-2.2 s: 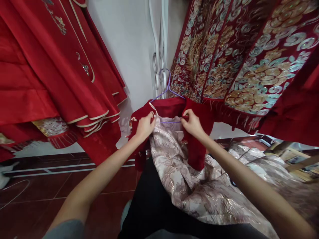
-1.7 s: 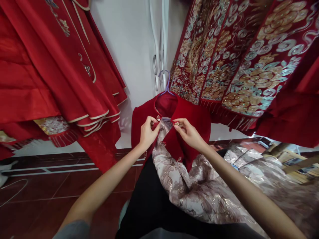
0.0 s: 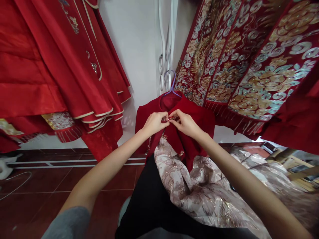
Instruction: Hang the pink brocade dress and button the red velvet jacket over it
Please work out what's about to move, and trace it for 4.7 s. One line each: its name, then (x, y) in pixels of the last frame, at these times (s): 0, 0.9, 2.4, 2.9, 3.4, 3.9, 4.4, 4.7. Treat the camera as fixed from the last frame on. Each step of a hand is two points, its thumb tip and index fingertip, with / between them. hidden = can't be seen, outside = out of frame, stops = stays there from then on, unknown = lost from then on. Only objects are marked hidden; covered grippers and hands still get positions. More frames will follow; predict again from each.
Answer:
red velvet jacket: (177, 135) (181, 126) (178, 126) stops
left hand: (167, 123)/(168, 122) (169, 125)/(171, 121) (166, 132)/(168, 130) (155, 134)/(151, 129) (156, 131)/(153, 127) (154, 130)/(154, 127) (157, 134)/(157, 133) (153, 132)/(151, 130)
right hand: (171, 121)/(171, 118) (170, 134)/(171, 118) (155, 134)/(157, 126) (158, 132)/(161, 128) (157, 129)/(154, 128) (156, 128)/(154, 128) (160, 135)/(157, 130) (158, 132)/(157, 126)

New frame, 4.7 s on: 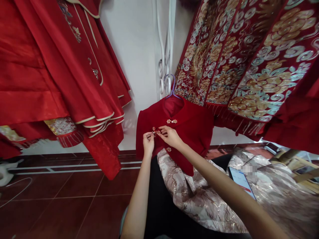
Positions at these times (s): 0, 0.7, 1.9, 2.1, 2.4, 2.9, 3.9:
red velvet jacket: (178, 129) (176, 131) (175, 132) stops
left hand: (154, 135)/(152, 133) (156, 133)/(156, 129) (154, 155)/(151, 151) (152, 155)/(151, 152) (168, 160)/(166, 156) (164, 159)/(158, 155) (164, 157)/(159, 153)
right hand: (159, 135)/(158, 129) (158, 131)/(156, 130) (166, 156)/(168, 153) (165, 156)/(166, 155) (178, 150)/(178, 149) (167, 155)/(169, 155) (168, 158)/(167, 156)

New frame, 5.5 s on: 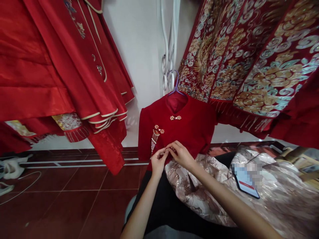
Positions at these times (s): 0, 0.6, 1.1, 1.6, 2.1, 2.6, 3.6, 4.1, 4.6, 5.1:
red velvet jacket: (176, 129) (177, 128) (177, 129) (177, 129) (178, 129) (180, 129) (183, 132) (191, 132) (213, 135) (216, 135)
left hand: (168, 152)/(166, 148) (166, 151)/(164, 147) (168, 152)/(168, 148) (168, 152)/(167, 151) (161, 139)/(162, 138) (163, 131)/(162, 131) (178, 120)/(179, 120) (167, 120)/(166, 121) (157, 108)/(154, 111) (151, 105)/(150, 107)
right hand: (170, 149)/(167, 149) (173, 146)/(170, 145) (172, 149)/(172, 145) (172, 152)/(171, 148) (179, 154)/(177, 148) (179, 154)/(176, 148) (193, 136)/(189, 130) (179, 107)/(187, 106) (200, 108)/(203, 107) (203, 108)/(204, 109)

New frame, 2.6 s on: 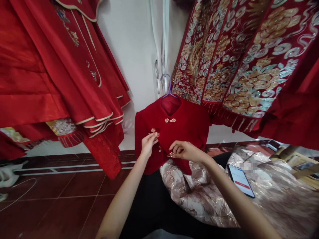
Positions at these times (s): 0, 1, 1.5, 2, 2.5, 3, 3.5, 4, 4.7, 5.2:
red velvet jacket: (172, 131) (174, 135) (182, 135) (204, 137) (206, 137) (197, 155) stops
pink brocade dress: (197, 193) (197, 193) (197, 193) (197, 193) (197, 193) (188, 175) stops
left hand: (157, 134)/(157, 133) (172, 122)/(173, 122) (162, 122)/(161, 124) (151, 111)/(149, 114) (145, 108)/(145, 111) (148, 110)/(148, 111) (135, 126)/(135, 125) (147, 116)/(149, 117) stops
right hand: (173, 157)/(171, 151) (185, 138)/(182, 133) (173, 110)/(181, 108) (193, 110)/(196, 109) (196, 110)/(197, 111) (195, 109)/(196, 108) (206, 123)/(206, 124) (208, 123)/(207, 122) (216, 114)/(214, 113) (194, 104)/(192, 104)

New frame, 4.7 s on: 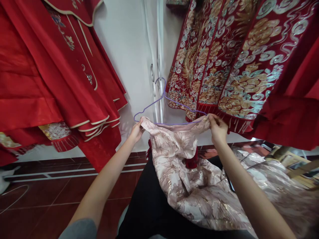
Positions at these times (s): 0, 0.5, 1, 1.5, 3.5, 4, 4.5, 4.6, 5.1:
red velvet jacket: (192, 161) (192, 161) (192, 161) (192, 161) hidden hidden (196, 154) (198, 146) (202, 139)
left hand: (143, 120)/(144, 120) (143, 122)/(146, 120) (132, 127)/(131, 125) (132, 117)/(132, 116) unknown
right hand: (210, 117)/(209, 115) (189, 107)/(188, 107) stops

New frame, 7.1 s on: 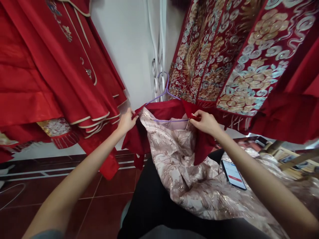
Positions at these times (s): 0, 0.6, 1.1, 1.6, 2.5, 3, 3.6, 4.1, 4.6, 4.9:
red velvet jacket: (202, 138) (180, 139) (179, 137) (172, 134) (174, 134) (174, 124) (172, 129) (169, 129) (170, 129) (170, 127)
left hand: (139, 115)/(136, 113) (162, 124)/(163, 121) (162, 124)/(160, 122) (162, 124)/(164, 122) (168, 126)/(165, 126) (167, 124)/(169, 123) (162, 130)/(173, 133) (167, 138)/(166, 141) (161, 135)/(152, 127) (157, 136)/(151, 132)
right hand: (191, 117)/(194, 118) (175, 122)/(176, 119) (170, 127)/(168, 123) (168, 122)/(165, 120) (168, 122)/(168, 117) (172, 140)/(168, 122) (176, 137)/(175, 132) (167, 146)/(169, 141) (174, 142)/(176, 137) (176, 141)/(176, 136)

